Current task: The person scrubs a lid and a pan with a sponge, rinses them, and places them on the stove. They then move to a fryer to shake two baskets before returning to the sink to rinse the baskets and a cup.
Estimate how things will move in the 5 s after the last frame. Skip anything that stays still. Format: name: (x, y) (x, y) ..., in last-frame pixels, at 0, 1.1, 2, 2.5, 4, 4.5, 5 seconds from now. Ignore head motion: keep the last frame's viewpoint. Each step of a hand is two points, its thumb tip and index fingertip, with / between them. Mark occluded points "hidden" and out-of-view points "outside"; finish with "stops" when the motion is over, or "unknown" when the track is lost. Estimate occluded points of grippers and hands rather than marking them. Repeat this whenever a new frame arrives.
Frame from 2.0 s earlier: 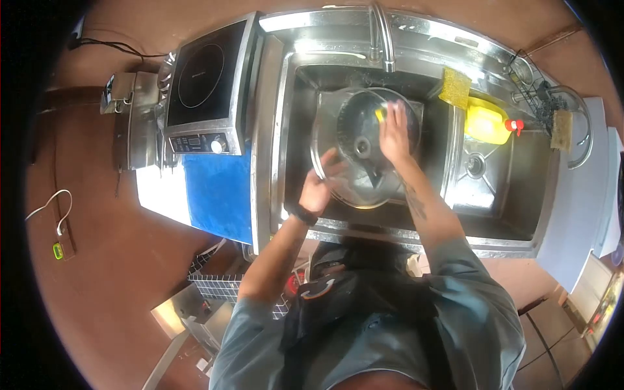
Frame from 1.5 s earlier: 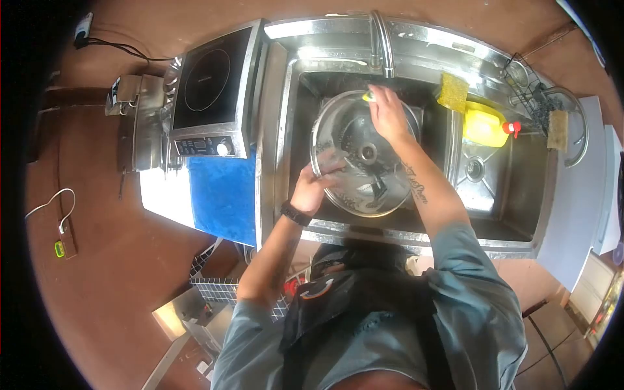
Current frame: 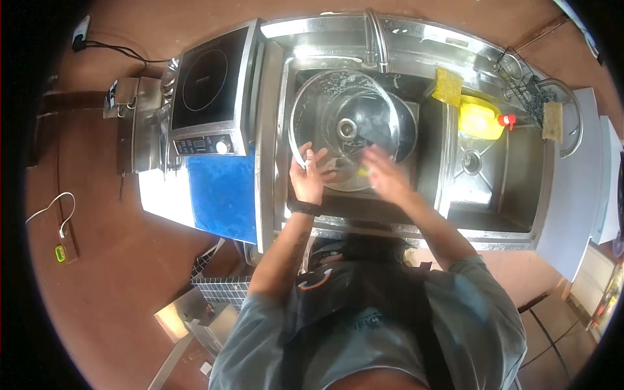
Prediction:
glass lid with black handle: (345, 129) (360, 153) (348, 131) (339, 120) (339, 135) (353, 168) (320, 142)
yellow sponge: (364, 172) (419, 138) (331, 163) hidden (326, 167) (349, 100) (341, 156)
left hand: (310, 151)/(310, 145) (330, 194)/(312, 140) (302, 135)/(331, 142) (326, 161)/(328, 156) (302, 148)/(329, 137) (343, 183)/(349, 156) (305, 162)/(300, 134)
right hand: (372, 172)/(365, 157) (417, 145)/(415, 145) (338, 176)/(330, 150) (295, 152)/(306, 150) (329, 182)/(317, 158) (345, 93)/(353, 100) (354, 157)/(345, 145)

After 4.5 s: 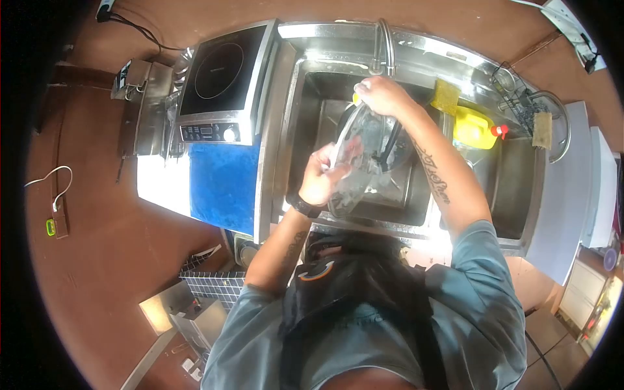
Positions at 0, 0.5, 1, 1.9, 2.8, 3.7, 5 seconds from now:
glass lid with black handle: (359, 156) (331, 130) (347, 135) (347, 132) (328, 125) (425, 174) (465, 168)
yellow sponge: (357, 98) (346, 147) (379, 116) (371, 119) (344, 195) (466, 176) (403, 142)
left hand: (348, 170)/(355, 145) (315, 147)/(313, 122) (330, 170)/(334, 154) (347, 175)/(354, 165) (306, 133)/(313, 129) (407, 172)/(412, 166) (353, 183)/(350, 188)
right hand: (355, 91)/(360, 99) (358, 150)/(351, 137) (380, 98)/(372, 101) (380, 90)/(378, 72) (350, 160)/(352, 140) (448, 178)/(456, 172) (402, 150)/(407, 134)

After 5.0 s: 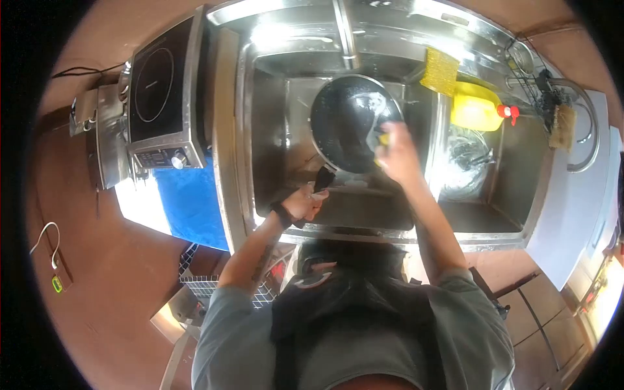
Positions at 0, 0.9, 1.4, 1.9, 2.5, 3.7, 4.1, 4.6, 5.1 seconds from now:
steel pan with dark interior and black handle: (357, 124) (330, 123) (324, 115) (327, 114) (325, 112) (328, 127) (329, 127) (332, 126) (316, 115)
yellow sponge: (383, 142) (315, 138) (332, 157) (311, 136) (332, 156) (332, 126) (314, 152) (338, 123) (355, 103)
left hand: (326, 192)/(324, 195) (314, 187)/(315, 184) (309, 183)/(309, 177) (313, 180)/(309, 177) (309, 176)/(303, 180) (315, 193)/(314, 196) (317, 193)/(312, 196) (317, 193)/(315, 195) (290, 193)/(282, 186)
right hand: (384, 149)/(389, 128) (324, 144)/(318, 133) (337, 162)/(338, 148) (316, 152)/(315, 143) (368, 158)/(367, 150) (336, 133)/(345, 123) (319, 168)/(312, 150) (380, 108)/(381, 102) (356, 92)/(359, 92)

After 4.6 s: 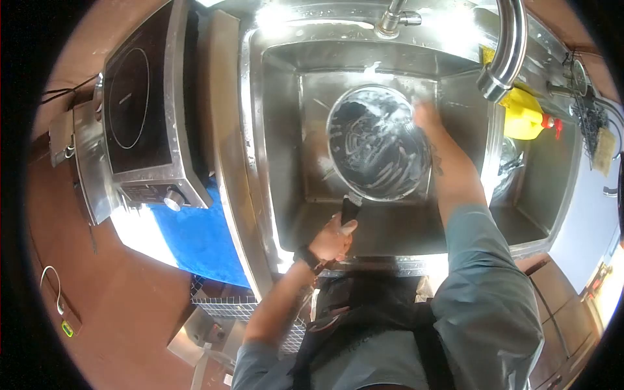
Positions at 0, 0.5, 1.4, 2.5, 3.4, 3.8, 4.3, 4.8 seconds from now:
steel pan with dark interior and black handle: (378, 142) (349, 126) (359, 168) (382, 170) (383, 179) (414, 161) (421, 163) (385, 169)
yellow sponge: (369, 130) (383, 102) (400, 116) (427, 200) (497, 127) (395, 268) (416, 276) (444, 249)
left hand: (357, 222)/(352, 223) (322, 223)/(308, 212) (322, 250)/(305, 234) (355, 277)/(360, 267) (311, 287)/(300, 256) (365, 279)/(358, 254) (364, 290)/(362, 267) (350, 306)/(353, 285)
right hand: (411, 108)/(411, 100) (382, 88)/(385, 89) (390, 95)/(385, 95) (426, 201)/(423, 192) (484, 129)/(469, 99) (400, 255)/(410, 229) (410, 250)/(401, 229) (433, 227)/(427, 200)

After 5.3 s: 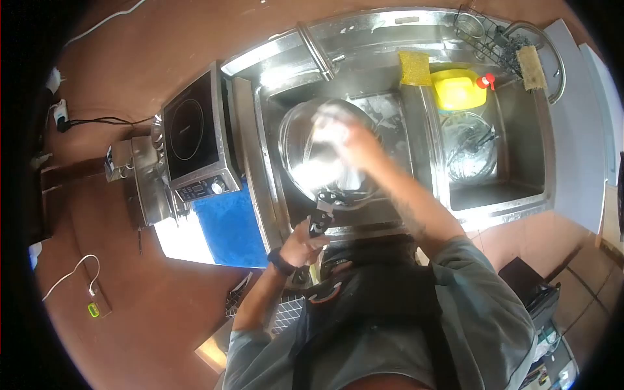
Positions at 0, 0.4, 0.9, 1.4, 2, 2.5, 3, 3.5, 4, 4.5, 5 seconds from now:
steel pan with dark interior and black handle: (330, 152) (337, 147) (341, 146) (346, 164) (350, 162) (342, 139) (359, 155) (351, 135) (345, 125) (330, 137) (327, 142)
yellow sponge: (329, 129) (325, 180) (388, 121) (322, 130) (400, 122) (330, 172) (345, 122) (380, 62) (382, 55) stops
left hand: (328, 240)/(329, 220) (343, 231)/(342, 213) (332, 249)/(334, 228) (323, 245)/(318, 230) (328, 258)/(330, 238) (326, 176)/(343, 198) (363, 211)/(355, 207) (348, 198)/(343, 180) (362, 174)/(350, 163) (323, 97)/(336, 90) (324, 96)/(339, 87)
right hand: (335, 144)/(325, 137) (335, 191)/(321, 178) (393, 124)/(383, 126) (325, 141)/(317, 138) (401, 126)/(389, 125) (348, 188)/(337, 170) (356, 127)/(348, 121) (379, 57)/(381, 53) (343, 64)/(337, 52) (331, 88)/(328, 101) (325, 89)/(331, 97)

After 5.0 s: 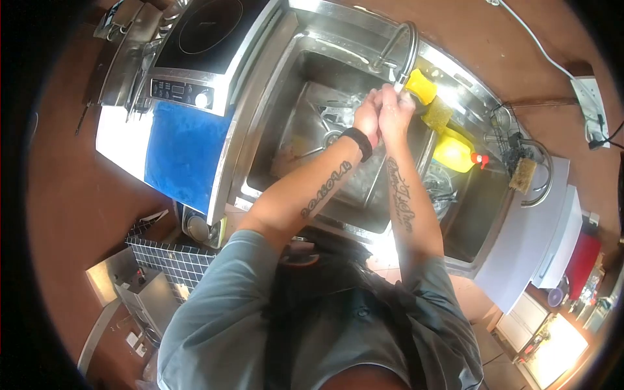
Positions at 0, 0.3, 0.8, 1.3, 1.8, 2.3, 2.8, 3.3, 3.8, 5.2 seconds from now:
steel pan with dark interior and black handle: (349, 127) (341, 126) (337, 112) (339, 111) (348, 123) (368, 153) (379, 146) (368, 142) (349, 137) (359, 151)
left hand: (374, 88)/(391, 91) (368, 83)/(384, 82) (375, 99)/(383, 98) (373, 124)/(366, 110) (371, 160)/(371, 135) (351, 118)/(343, 111) (394, 146)/(387, 119) (345, 114)/(346, 123) (314, 156)/(314, 156) (314, 151)/(315, 140)
right hand: (388, 86)/(382, 94) (371, 79)/(377, 83) (369, 95)/(372, 96) (370, 100)/(369, 104) (444, 141)/(432, 153) (465, 195)/(450, 207) (466, 204)/(450, 211) (433, 180)/(426, 191) (371, 207)/(380, 184) (398, 219)/(397, 228)

